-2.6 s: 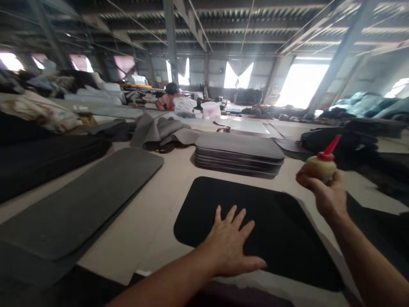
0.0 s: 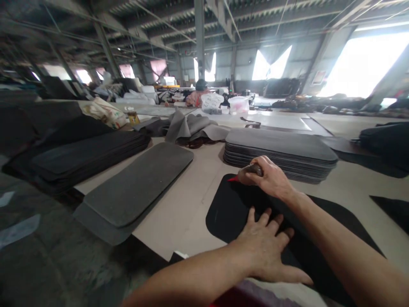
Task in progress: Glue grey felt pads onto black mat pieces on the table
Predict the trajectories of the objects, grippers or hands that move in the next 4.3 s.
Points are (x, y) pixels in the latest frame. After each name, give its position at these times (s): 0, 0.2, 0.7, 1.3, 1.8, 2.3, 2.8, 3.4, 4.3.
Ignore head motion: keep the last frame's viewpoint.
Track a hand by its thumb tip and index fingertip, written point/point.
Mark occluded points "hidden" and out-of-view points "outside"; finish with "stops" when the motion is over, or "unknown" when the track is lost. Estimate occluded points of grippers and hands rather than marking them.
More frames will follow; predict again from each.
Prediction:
glue bottle with red nozzle: (249, 174) (250, 186) (245, 208) (247, 170) (269, 172) (366, 202) outside outside (344, 270)
left hand: (323, 286)/(296, 229) (324, 285)/(296, 231) (317, 285)/(299, 226) (319, 283)/(295, 229) (322, 284)/(296, 229) (317, 280)/(297, 230) unknown
right hand: (250, 173)/(251, 168) (251, 185)/(253, 178) (245, 206)/(245, 197) (247, 169)/(248, 163) (269, 169)/(270, 163) (367, 197)/(372, 192) outside outside (352, 270)/(352, 258)

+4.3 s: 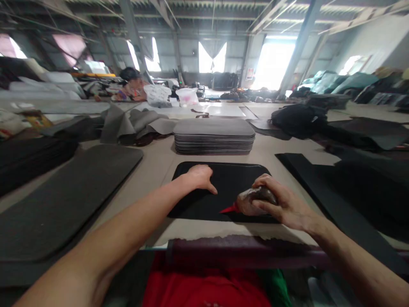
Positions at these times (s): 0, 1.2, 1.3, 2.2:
glue bottle with red nozzle: (253, 201) (273, 176) (292, 169) (276, 143)
left hand: (217, 193)/(209, 181) (188, 163)/(192, 162) (178, 168)/(179, 167) (169, 174)/(170, 176)
right hand: (256, 199)/(256, 193) (281, 171)/(274, 172) (299, 169)/(287, 169) (267, 143)/(275, 141)

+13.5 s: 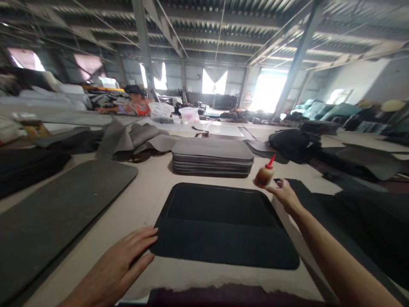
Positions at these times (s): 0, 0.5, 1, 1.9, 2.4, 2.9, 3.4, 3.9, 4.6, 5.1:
glue bottle with red nozzle: (265, 175) (261, 181) (256, 190) (185, 234) (178, 234) (171, 231) (166, 229) (180, 225) (167, 225) (212, 226)
left hand: (149, 256)/(159, 239) (150, 256)/(159, 239) (149, 253)/(160, 237) (149, 256)/(159, 244) (149, 255)/(156, 247) stops

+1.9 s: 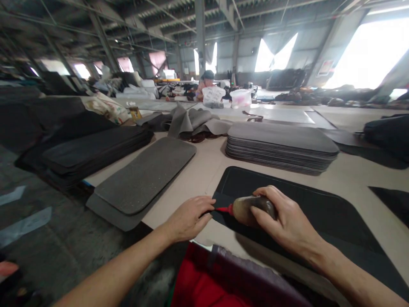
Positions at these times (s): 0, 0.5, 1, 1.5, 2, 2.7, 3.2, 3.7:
glue bottle with red nozzle: (251, 211) (244, 208) (239, 203) (235, 200) (249, 201) (236, 197) (284, 213) (389, 251)
right hand: (257, 207)/(254, 201) (250, 204)/(247, 199) (246, 199)/(243, 197) (240, 195)/(237, 193) (254, 194)/(253, 193) (240, 191)/(239, 190) (288, 205)/(284, 203) (400, 241)/(388, 238)

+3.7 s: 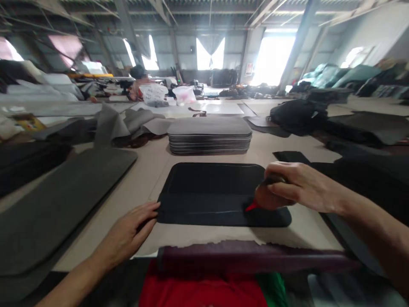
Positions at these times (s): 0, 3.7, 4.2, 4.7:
grey felt pad: (64, 203) (62, 197) (55, 195) (63, 194)
left hand: (155, 223)/(158, 217) (62, 236)/(65, 239) (9, 221)/(13, 227) (24, 236)/(18, 237)

